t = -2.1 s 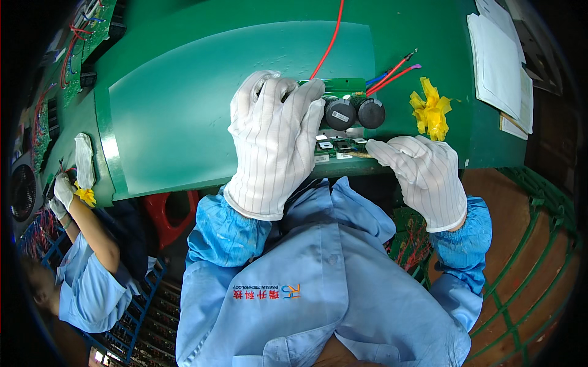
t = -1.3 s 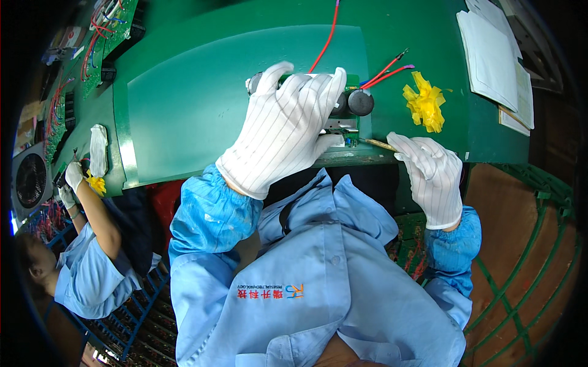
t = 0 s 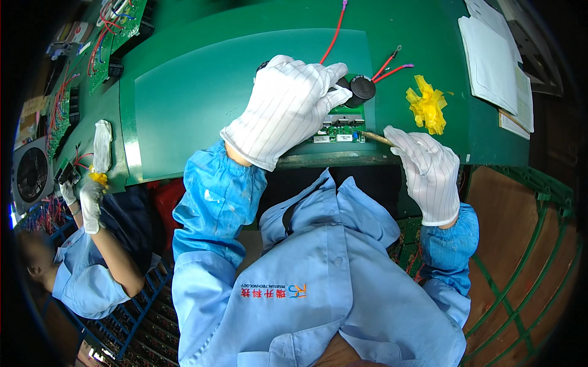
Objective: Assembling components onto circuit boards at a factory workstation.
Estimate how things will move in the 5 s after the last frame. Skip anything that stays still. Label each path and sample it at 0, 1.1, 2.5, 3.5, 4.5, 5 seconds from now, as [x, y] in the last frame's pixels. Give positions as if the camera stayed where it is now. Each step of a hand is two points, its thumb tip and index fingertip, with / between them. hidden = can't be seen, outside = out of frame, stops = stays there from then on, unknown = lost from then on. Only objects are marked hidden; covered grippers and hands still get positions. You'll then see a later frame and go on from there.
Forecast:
green circuit board with four black capacitors and wires: [320, 108] [320, 107] [316, 109] [307, 108] [316, 113] [316, 111]
small knife with tape-wrapped handle: [380, 139] [378, 135] [368, 143] [361, 145] [373, 150] [368, 146]
left hand: [346, 96]/[342, 68] [342, 93]/[340, 70] [344, 118]/[344, 80] [274, 88]/[283, 56] [284, 101]/[287, 88] [280, 92]/[281, 82]
right hand: [403, 151]/[393, 130] [402, 144]/[387, 125] [396, 158]/[378, 133] [388, 155]/[371, 131] [392, 174]/[388, 144] [393, 174]/[386, 140]

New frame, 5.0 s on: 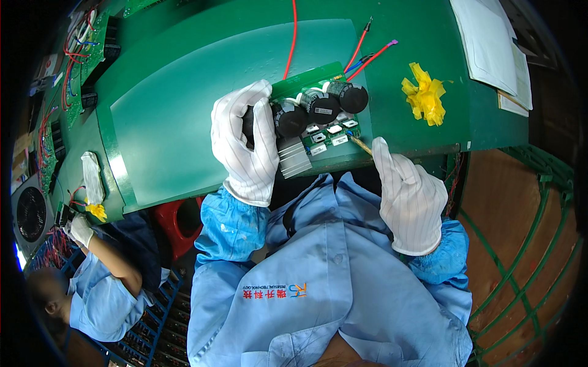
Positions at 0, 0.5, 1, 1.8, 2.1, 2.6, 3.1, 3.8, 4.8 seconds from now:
green circuit board with four black capacitors and wires: [305, 119] [305, 118] [303, 112] [305, 111] [311, 113] [311, 110] [299, 99] [278, 90] [190, 98]
small knife with tape-wrapped handle: [365, 148] [366, 145] [350, 167] [342, 161] [349, 163] [347, 163] [406, 151] [409, 143] [409, 127]
left hand: [262, 103]/[262, 91] [266, 101]/[263, 92] [260, 92]/[255, 84] [263, 95]/[260, 86] [277, 91]/[273, 87] [273, 90]/[268, 83] [257, 100]/[257, 107] [267, 123]/[263, 126] [287, 144]/[274, 85]
right hand: [393, 174]/[384, 141] [395, 173]/[383, 138] [375, 187]/[366, 158] [366, 182]/[357, 155] [375, 186]/[364, 156] [371, 189]/[363, 158] [419, 173]/[420, 150] [419, 162]/[426, 139] [420, 146]/[425, 126]

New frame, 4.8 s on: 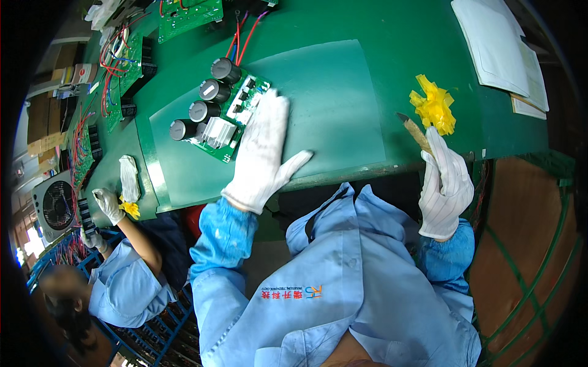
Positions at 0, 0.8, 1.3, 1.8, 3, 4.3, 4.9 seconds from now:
green circuit board with four black capacitors and wires: [223, 112] [223, 112] [223, 104] [290, 101] [298, 125] stops
small knife with tape-wrapped handle: [418, 137] [425, 137] [410, 121] [405, 126] [391, 124] [362, 128] [359, 125]
left hand: [309, 156]/[295, 103] [309, 207]/[329, 178] [183, 131]/[195, 115] [235, 116]/[245, 101] [234, 138]/[243, 115] [239, 127]/[258, 118] [240, 127]/[255, 119]
right hand: [430, 155]/[431, 134] [429, 149]/[433, 124] [413, 139]/[412, 115] [408, 138]/[406, 121] [388, 135]/[384, 122] [354, 137]/[355, 126] [354, 136]/[355, 127]

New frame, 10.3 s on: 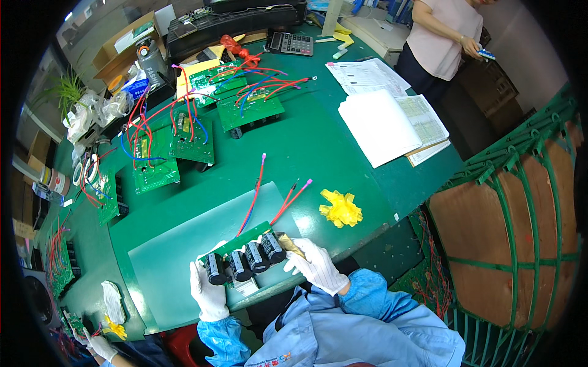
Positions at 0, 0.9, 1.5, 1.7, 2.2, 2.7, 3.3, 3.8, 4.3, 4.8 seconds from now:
green circuit board with four black capacitors and wires: [242, 260] [242, 260] [249, 262] [249, 261] [253, 259] [255, 256] stops
small knife with tape-wrapped handle: [291, 246] [292, 247] [295, 250] [294, 247] [319, 257] [306, 270] [290, 271] [283, 273] [274, 272] [280, 270]
left hand: [199, 265]/[202, 248] [192, 261]/[210, 252] [200, 254]/[215, 244] [205, 250]/[219, 242] [208, 254]/[213, 242] stops
right hand: [290, 258]/[287, 243] [288, 258]/[286, 244] [292, 260]/[290, 252] [292, 260]/[292, 250] [317, 263]/[310, 251] [314, 274]/[305, 261] [303, 270]/[300, 262] [296, 271]/[292, 265] [295, 272]/[289, 266] [301, 267]/[298, 265]

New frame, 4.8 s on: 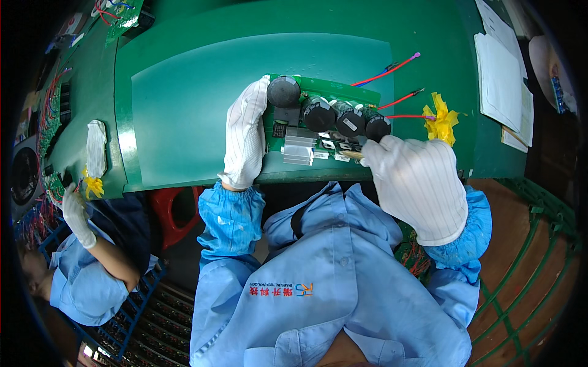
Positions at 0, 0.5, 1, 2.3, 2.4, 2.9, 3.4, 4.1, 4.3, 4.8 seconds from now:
green circuit board with four black capacitors and wires: [323, 120] [320, 119] [319, 121] stops
small knife with tape-wrapped handle: [355, 155] [368, 158] [366, 160] [363, 164] [362, 164] [382, 168] [376, 160] stops
left hand: [258, 90]/[272, 81] [257, 87]/[271, 79] [257, 88]/[273, 80] [251, 93]/[267, 84] [251, 93]/[267, 84] [252, 91]/[267, 81] [251, 90]/[262, 78] stops
right hand: [385, 167]/[384, 162] [391, 164]/[394, 163] [387, 172]/[390, 165] [382, 177]/[385, 173] [382, 180]/[386, 179] [381, 176]/[388, 164] [386, 169]/[388, 156] [384, 165]/[383, 151] stops

